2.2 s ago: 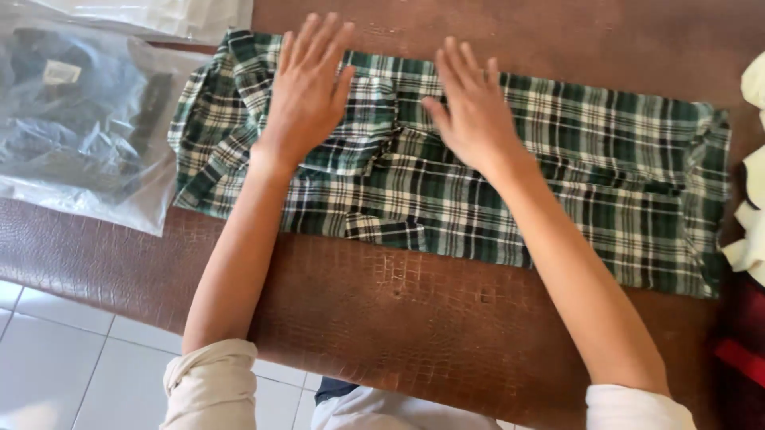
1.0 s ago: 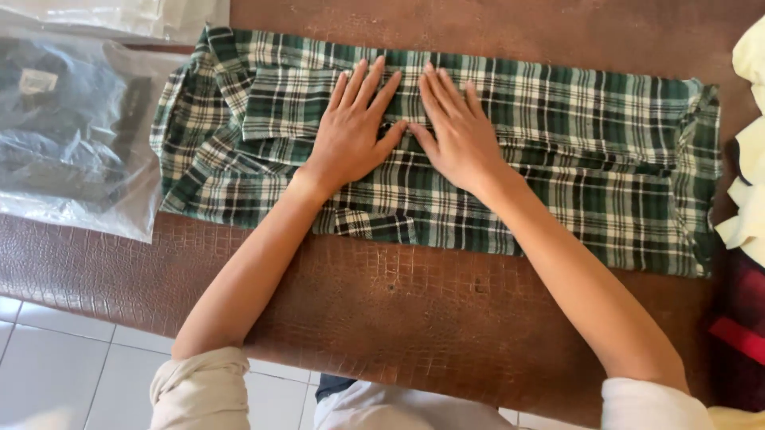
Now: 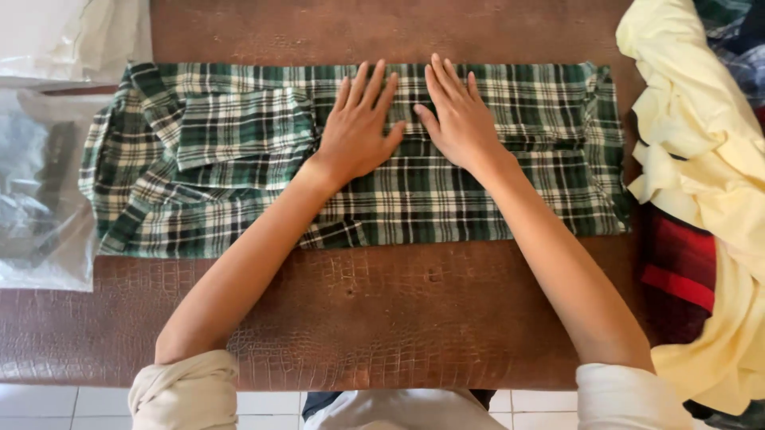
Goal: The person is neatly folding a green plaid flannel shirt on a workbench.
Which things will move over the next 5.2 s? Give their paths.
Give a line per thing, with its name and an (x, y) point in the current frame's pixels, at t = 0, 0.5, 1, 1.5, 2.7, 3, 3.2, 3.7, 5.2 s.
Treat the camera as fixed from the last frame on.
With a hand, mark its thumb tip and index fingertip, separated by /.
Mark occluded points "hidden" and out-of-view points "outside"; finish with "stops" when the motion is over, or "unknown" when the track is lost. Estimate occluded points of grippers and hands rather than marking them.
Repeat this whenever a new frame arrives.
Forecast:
left hand: (408, 121)/(397, 72) (408, 123)/(396, 74) (434, 168)/(443, 120) (433, 164)/(440, 121) (423, 171)/(426, 123) (423, 172)/(425, 124) (422, 171)/(425, 125) (423, 166)/(430, 119) (426, 173)/(426, 126)
right hand: (416, 109)/(425, 65) (583, 90)/(612, 66) (466, 166)/(467, 123) (532, 140)/(545, 100) (418, 159)/(405, 116) (487, 147)/(482, 109) (492, 135)/(493, 107) (476, 115)/(495, 76) (411, 154)/(413, 112)

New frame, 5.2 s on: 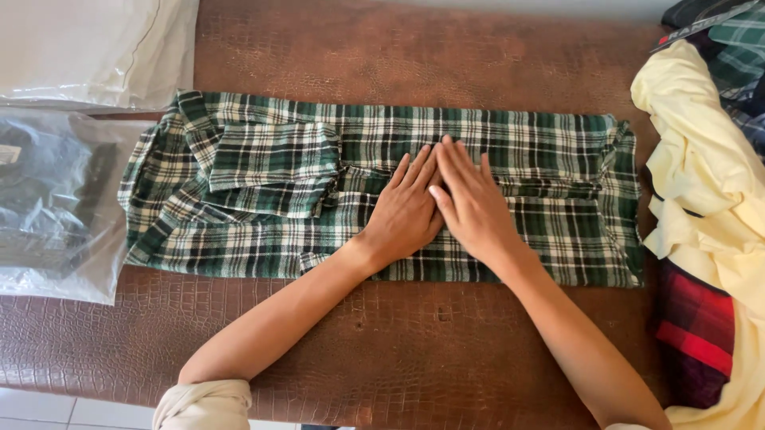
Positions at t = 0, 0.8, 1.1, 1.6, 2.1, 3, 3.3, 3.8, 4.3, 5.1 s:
left hand: (446, 206)/(449, 161) (398, 166)/(395, 120) (420, 175)/(420, 137) (430, 187)/(417, 137) (459, 215)/(450, 157) (449, 211)/(442, 153) (449, 212)/(442, 154) (449, 214)/(440, 156) (318, 163)/(316, 121) (288, 176)/(262, 136)
right hand: (433, 188)/(437, 148) (569, 144)/(594, 119) (478, 166)/(494, 126) (510, 152)/(530, 121) (449, 187)/(451, 148) (453, 180)/(455, 140) (529, 151)/(544, 122) (433, 203)/(422, 154) (365, 197)/(351, 156) (361, 207)/(351, 150)

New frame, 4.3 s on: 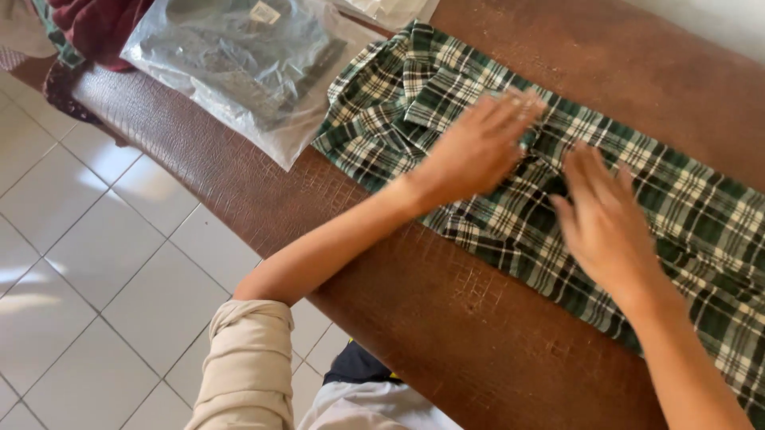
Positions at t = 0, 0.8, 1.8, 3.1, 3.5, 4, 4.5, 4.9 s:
left hand: (519, 146)/(545, 104) (477, 145)/(475, 99) (444, 118)/(442, 83) (461, 87)/(450, 30) (456, 67)/(443, 27) (453, 66)/(429, 22) (428, 92)/(416, 42) (435, 95)/(409, 33)
right hand: (554, 198)/(564, 152) (545, 205)/(566, 147) (511, 143)/(519, 97) (446, 91)/(454, 60) (457, 104)/(468, 63) (459, 98)/(471, 59) (517, 139)/(534, 84) (679, 221)/(698, 184)

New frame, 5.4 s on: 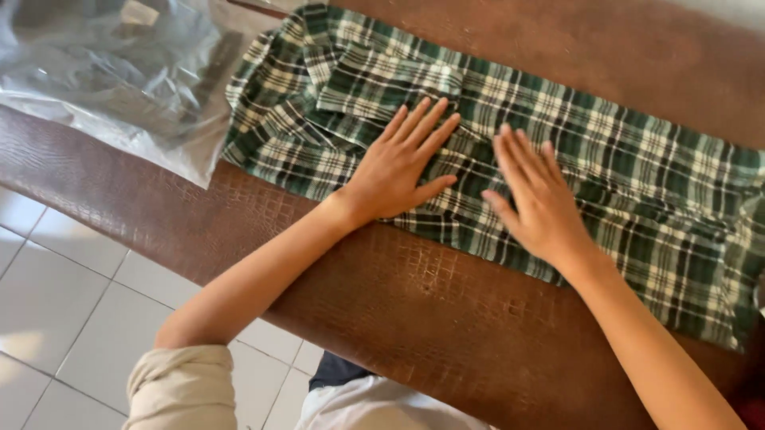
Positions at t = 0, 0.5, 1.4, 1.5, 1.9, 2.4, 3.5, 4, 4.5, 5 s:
green plaid flannel shirt: (484, 161) (484, 161) (484, 161) (484, 161) (484, 161) (484, 161) (484, 161) (484, 161) (477, 144) (488, 149)
left hand: (458, 183)/(460, 117) (471, 177)/(474, 113) (474, 187)/(506, 130) (405, 123)/(415, 65) (346, 163)/(350, 116) (315, 168)/(322, 116) (455, 135)/(464, 82) (697, 343)/(727, 316) (764, 325)/(753, 337) outside
right hand: (481, 195)/(492, 138) (695, 243)/(746, 207) (661, 269)/(712, 222) (587, 244)/(630, 183) (446, 230)/(436, 180) (605, 278)/(617, 224) outside outside outside outside

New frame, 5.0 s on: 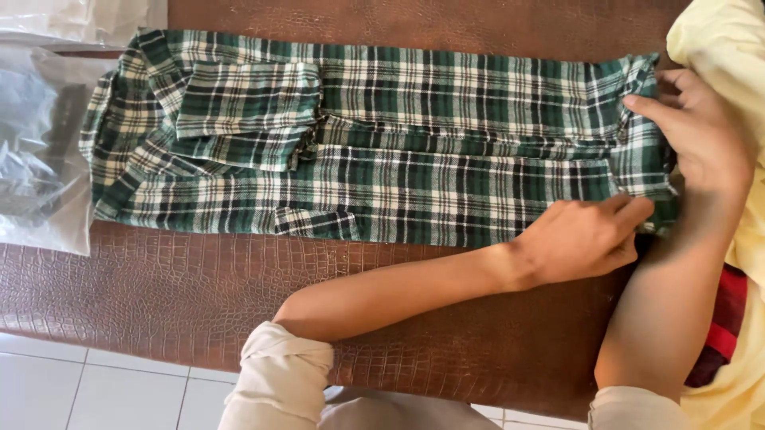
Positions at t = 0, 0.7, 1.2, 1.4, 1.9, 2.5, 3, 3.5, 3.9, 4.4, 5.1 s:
green plaid flannel shirt: (361, 143) (340, 135) (315, 138) (318, 137) (310, 135) (313, 141) (308, 149) (311, 148) (313, 148) (304, 141) (309, 153)
left hand: (629, 236)/(633, 221) (454, 231)/(457, 197) (421, 219)/(409, 208) (410, 221)/(402, 209) (414, 214)/(395, 184) (426, 197)/(402, 167) (407, 201)/(404, 166) (380, 217)/(376, 185) (368, 209)/(355, 168) (370, 216)/(351, 157) (393, 197)/(340, 127)
right hand: (625, 99)/(641, 75) (507, 72)/(497, 49) (493, 87)/(517, 62) (496, 98)/(522, 59) (495, 67)/(492, 40) (434, 70)/(425, 60) (430, 56)/(423, 46) (392, 60)/(385, 52) (383, 65)/(372, 46) (474, 63)/(474, 44) (456, 67)/(452, 45)

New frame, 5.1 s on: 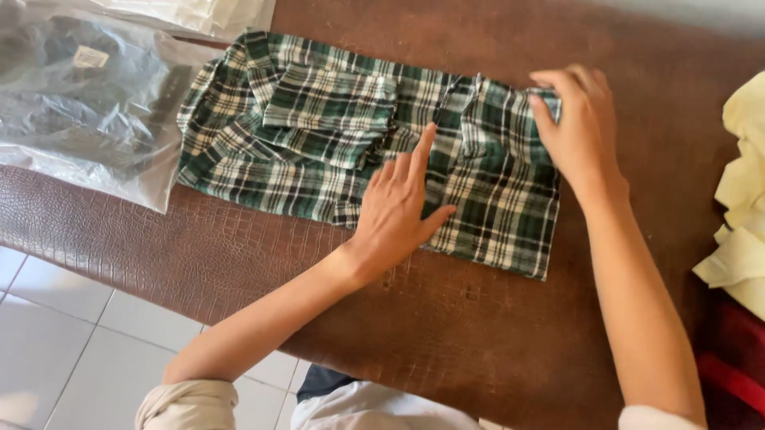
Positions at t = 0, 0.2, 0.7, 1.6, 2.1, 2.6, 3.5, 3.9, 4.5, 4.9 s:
left hand: (456, 202)/(427, 129) (454, 203)/(431, 132) (441, 205)/(437, 142) (494, 180)/(496, 132) (483, 70)/(486, 58) (481, 79)/(479, 81) (498, 170)/(497, 114) (476, 197)/(470, 135) (456, 168)/(437, 157) (458, 225)/(396, 225)
right hand: (535, 97)/(536, 76) (477, 90)/(468, 50) (467, 80)/(463, 72) (506, 148)/(501, 122) (494, 148)/(484, 132) (533, 93)/(532, 91) (542, 95)/(538, 89) (466, 129)/(456, 95) (480, 123)/(469, 93) (481, 89)/(477, 76)

